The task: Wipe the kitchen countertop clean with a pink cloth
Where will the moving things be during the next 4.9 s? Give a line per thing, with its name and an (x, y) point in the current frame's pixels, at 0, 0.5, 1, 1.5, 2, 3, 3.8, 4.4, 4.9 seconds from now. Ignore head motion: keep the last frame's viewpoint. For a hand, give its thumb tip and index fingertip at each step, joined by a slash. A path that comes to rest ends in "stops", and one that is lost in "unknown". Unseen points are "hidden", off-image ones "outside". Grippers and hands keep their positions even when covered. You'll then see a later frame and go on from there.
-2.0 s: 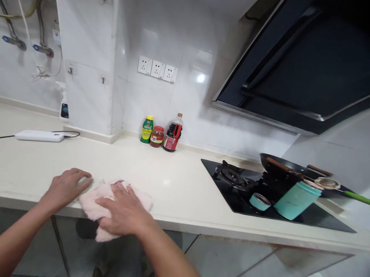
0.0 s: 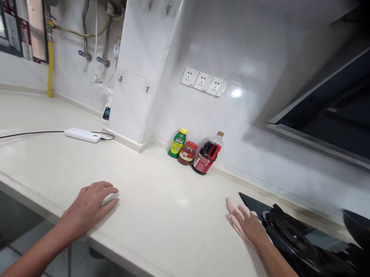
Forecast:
pink cloth: (240, 215) (205, 185) (184, 175) (154, 156) (135, 158) (74, 161) (61, 235) (49, 212) (134, 166)
left hand: (116, 200)/(117, 194) (114, 198)/(117, 193) (114, 201)/(120, 194) (111, 200)/(116, 193) (70, 186)/(76, 180) (26, 155)/(32, 150) (43, 161)/(44, 163) (42, 161)/(45, 160) (40, 161)/(43, 162)
right hand: (234, 217)/(233, 215) (203, 182)/(205, 181) (178, 172)/(183, 169) (150, 154)/(154, 152) unknown

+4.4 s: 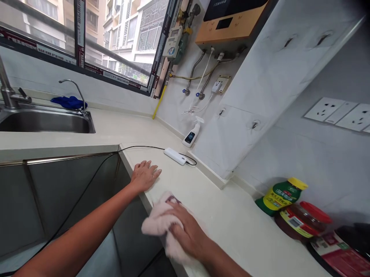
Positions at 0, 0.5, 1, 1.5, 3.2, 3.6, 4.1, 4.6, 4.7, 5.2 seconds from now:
pink cloth: (168, 225) (218, 200) (232, 214) (191, 256) (272, 248) outside outside (187, 254) outside hidden
left hand: (159, 171)/(158, 169) (158, 170)/(156, 170) (160, 171)/(157, 168) (170, 183)/(166, 176) (185, 200)/(180, 194) (185, 202)/(181, 194) (190, 204)/(186, 195) (187, 203)/(183, 195) stops
right hand: (172, 223)/(162, 214) (218, 201)/(213, 197) (226, 210)/(223, 204) (187, 276)/(175, 242) (262, 239)/(263, 230) outside outside (162, 267)/(153, 249) outside unknown

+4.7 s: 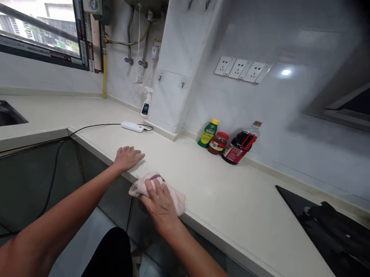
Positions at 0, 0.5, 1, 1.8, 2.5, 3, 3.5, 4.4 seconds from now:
pink cloth: (157, 192) (259, 265) (255, 232) (231, 236) (205, 187) (228, 222) (275, 215) (171, 187)
right hand: (144, 202)/(139, 198) outside/(251, 271) (248, 215)/(245, 209) (229, 240)/(219, 218) (204, 189)/(207, 181) (229, 230)/(218, 212) (276, 207)/(275, 203) (162, 197)/(159, 178)

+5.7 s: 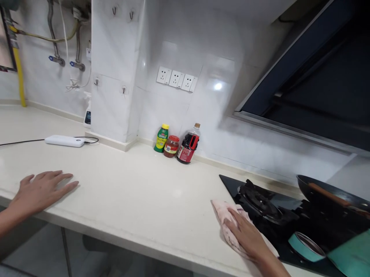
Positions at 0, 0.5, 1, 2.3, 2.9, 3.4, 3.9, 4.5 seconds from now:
pink cloth: (234, 225) (216, 186) hidden (147, 158) (100, 184) (177, 175) (150, 183) (94, 199)
right hand: (227, 221)/(228, 212) (209, 180)/(212, 178) unknown

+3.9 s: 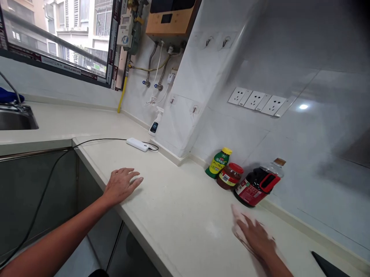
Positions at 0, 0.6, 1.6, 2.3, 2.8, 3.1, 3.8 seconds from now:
pink cloth: (204, 211) (154, 205) (173, 252) outside outside (176, 253) outside

